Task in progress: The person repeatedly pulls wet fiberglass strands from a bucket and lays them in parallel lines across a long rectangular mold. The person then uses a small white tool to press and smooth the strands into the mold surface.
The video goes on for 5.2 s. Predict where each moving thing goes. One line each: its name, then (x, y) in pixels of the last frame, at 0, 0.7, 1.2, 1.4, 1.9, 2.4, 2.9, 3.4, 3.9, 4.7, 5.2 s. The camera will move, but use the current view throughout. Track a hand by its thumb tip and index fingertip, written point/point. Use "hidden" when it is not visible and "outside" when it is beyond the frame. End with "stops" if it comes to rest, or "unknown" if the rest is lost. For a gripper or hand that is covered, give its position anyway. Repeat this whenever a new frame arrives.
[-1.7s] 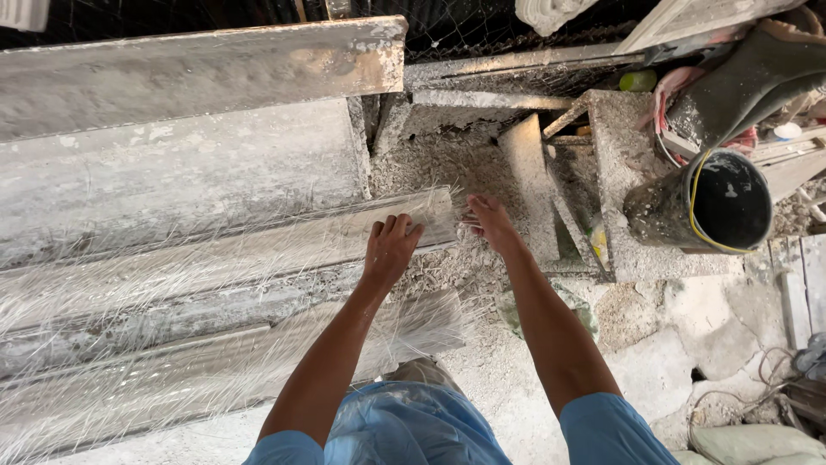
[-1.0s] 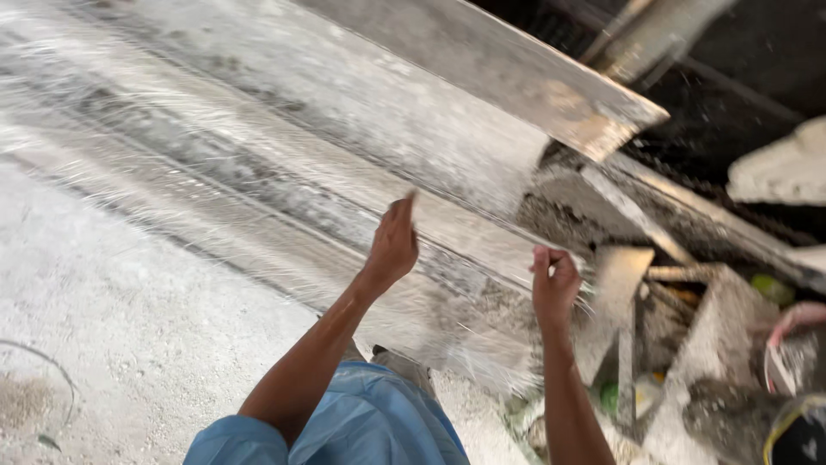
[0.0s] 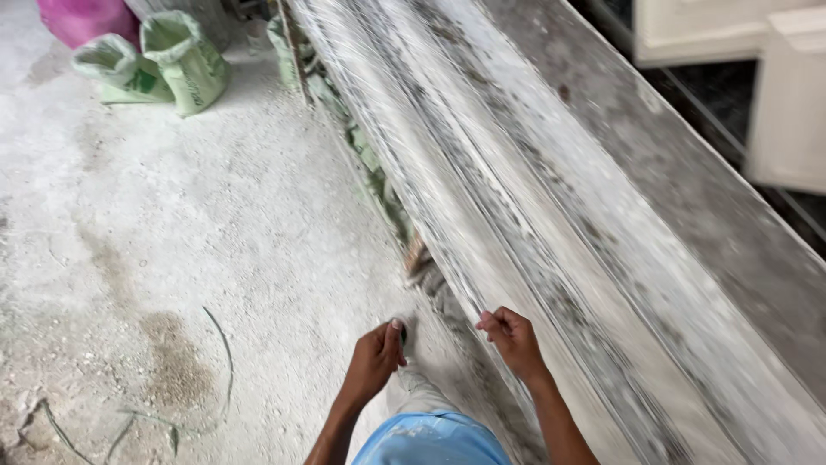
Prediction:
left hand: (395, 323)/(401, 348) (321, 17)/(333, 22) outside outside outside outside outside outside outside outside outside
right hand: (483, 314)/(483, 325) (410, 110)/(416, 94) (390, 56)/(399, 58) (390, 53)/(398, 58) outside outside (404, 6)/outside (376, 13)/(384, 11) (406, 50)/(413, 53) (418, 88)/(424, 92) (417, 107)/(422, 109)

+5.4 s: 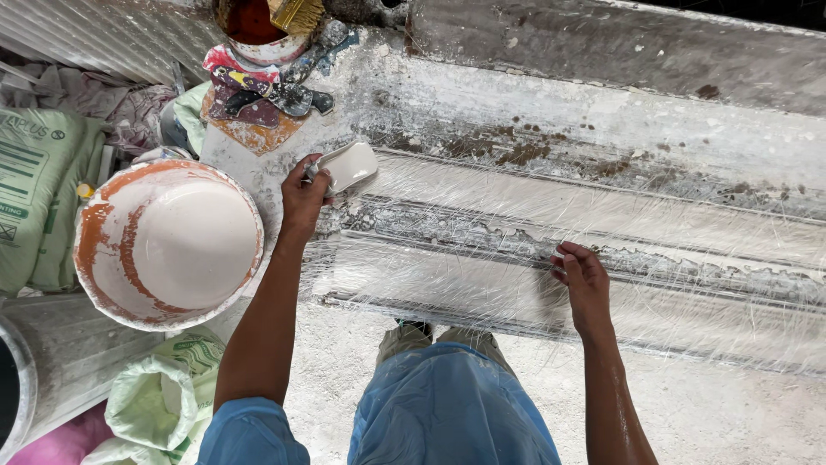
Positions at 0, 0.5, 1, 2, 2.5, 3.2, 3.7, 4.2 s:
small grey metal scoop: (345, 167) (370, 168) (438, 176) (653, 200) (789, 228) outside outside outside
left hand: (329, 167)/(324, 150) (355, 171)/(350, 152) (426, 177)/(424, 155) (645, 197)/(643, 176) (780, 226)/(781, 205) outside outside outside
right hand: (570, 256)/(563, 247) (573, 260)/(565, 250) (593, 281)/(586, 270) (797, 391)/(787, 375) outside outside outside outside

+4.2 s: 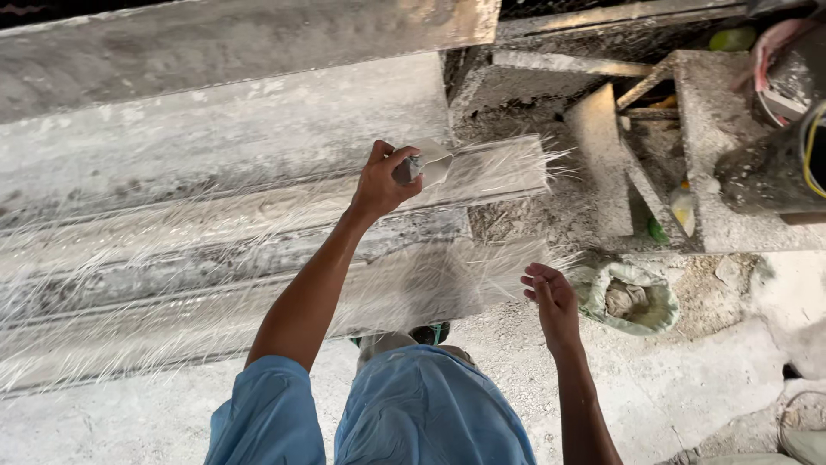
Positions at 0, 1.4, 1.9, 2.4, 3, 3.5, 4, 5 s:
small grey metal scoop: (425, 161) (404, 171) (173, 216) outside outside outside outside outside
left hand: (423, 177)/(419, 150) (418, 192)/(401, 166) (207, 235)/(170, 215) outside outside outside outside outside
right hand: (538, 277)/(532, 269) (527, 255)/(519, 247) (402, 251)/(396, 245) (177, 293)/(180, 284) outside outside outside outside

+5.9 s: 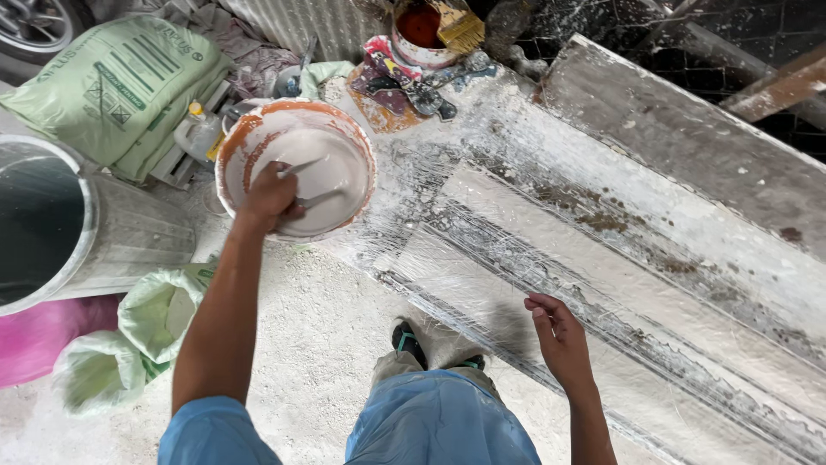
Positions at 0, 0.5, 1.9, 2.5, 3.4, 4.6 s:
small grey metal scoop: (314, 182) (336, 165) (410, 243) (452, 266) (631, 361) outside
left hand: (292, 182)/(289, 170) (304, 180)/(311, 162) (393, 240)/(397, 223) (437, 260)/(445, 242) (623, 356)/(632, 334) outside
right hand: (536, 310)/(531, 298) (562, 330)/(557, 316) (584, 454)/(583, 437) outside outside outside

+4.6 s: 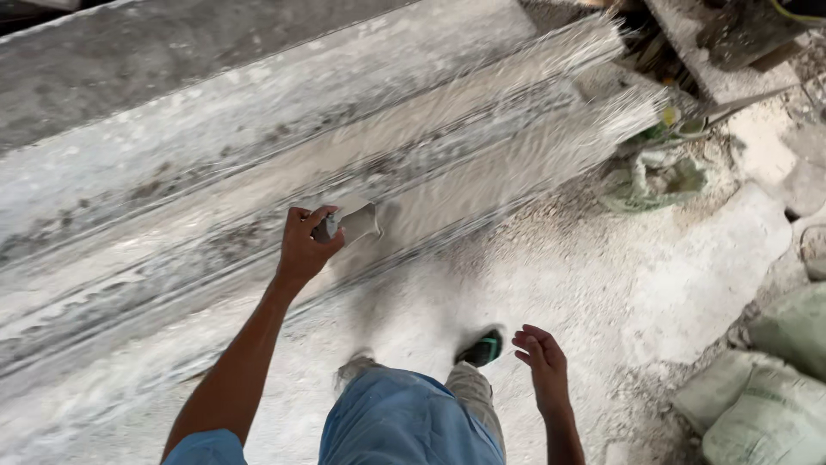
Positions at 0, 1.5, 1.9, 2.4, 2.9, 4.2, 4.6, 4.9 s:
small grey metal scoop: (354, 222) (598, 111) (592, 121) (470, 191) (334, 260) outside outside outside
left hand: (342, 232)/(333, 210) (604, 133)/(589, 111) (602, 142)/(587, 121) (492, 201)/(470, 187) (356, 261)/(326, 244) outside outside outside
right hand: (530, 335)/(523, 325) (615, 161)/(602, 159) (607, 152)/(593, 159) (595, 161)/(581, 165) (448, 216)/(437, 218) outside/(3, 371) outside outside

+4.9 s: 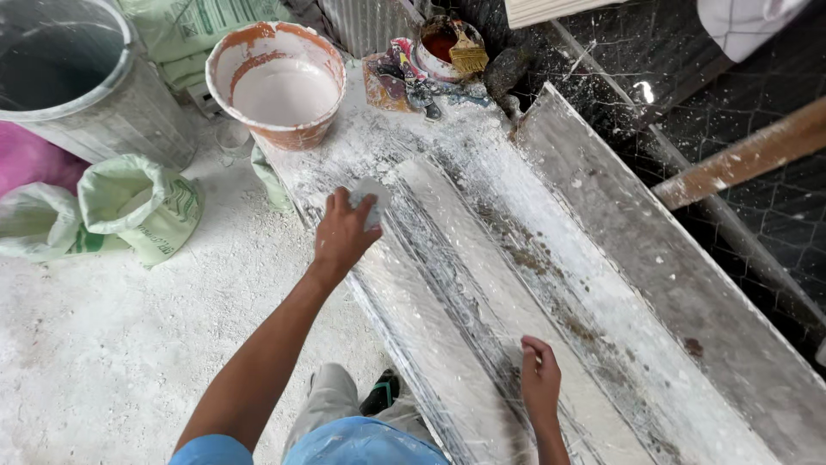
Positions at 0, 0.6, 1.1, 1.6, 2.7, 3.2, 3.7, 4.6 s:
small grey metal scoop: (370, 203) (395, 150) (372, 141) (367, 140) hidden hidden hidden hidden
left hand: (377, 233)/(372, 200) (387, 165)/(382, 149) (369, 163)/(366, 163) (374, 198)/(371, 202) outside outside outside outside
right hand: (529, 344)/(526, 336) (448, 254)/(461, 227) (422, 215)/(432, 191) (425, 217)/(434, 192) outside/(630, 456) outside outside outside

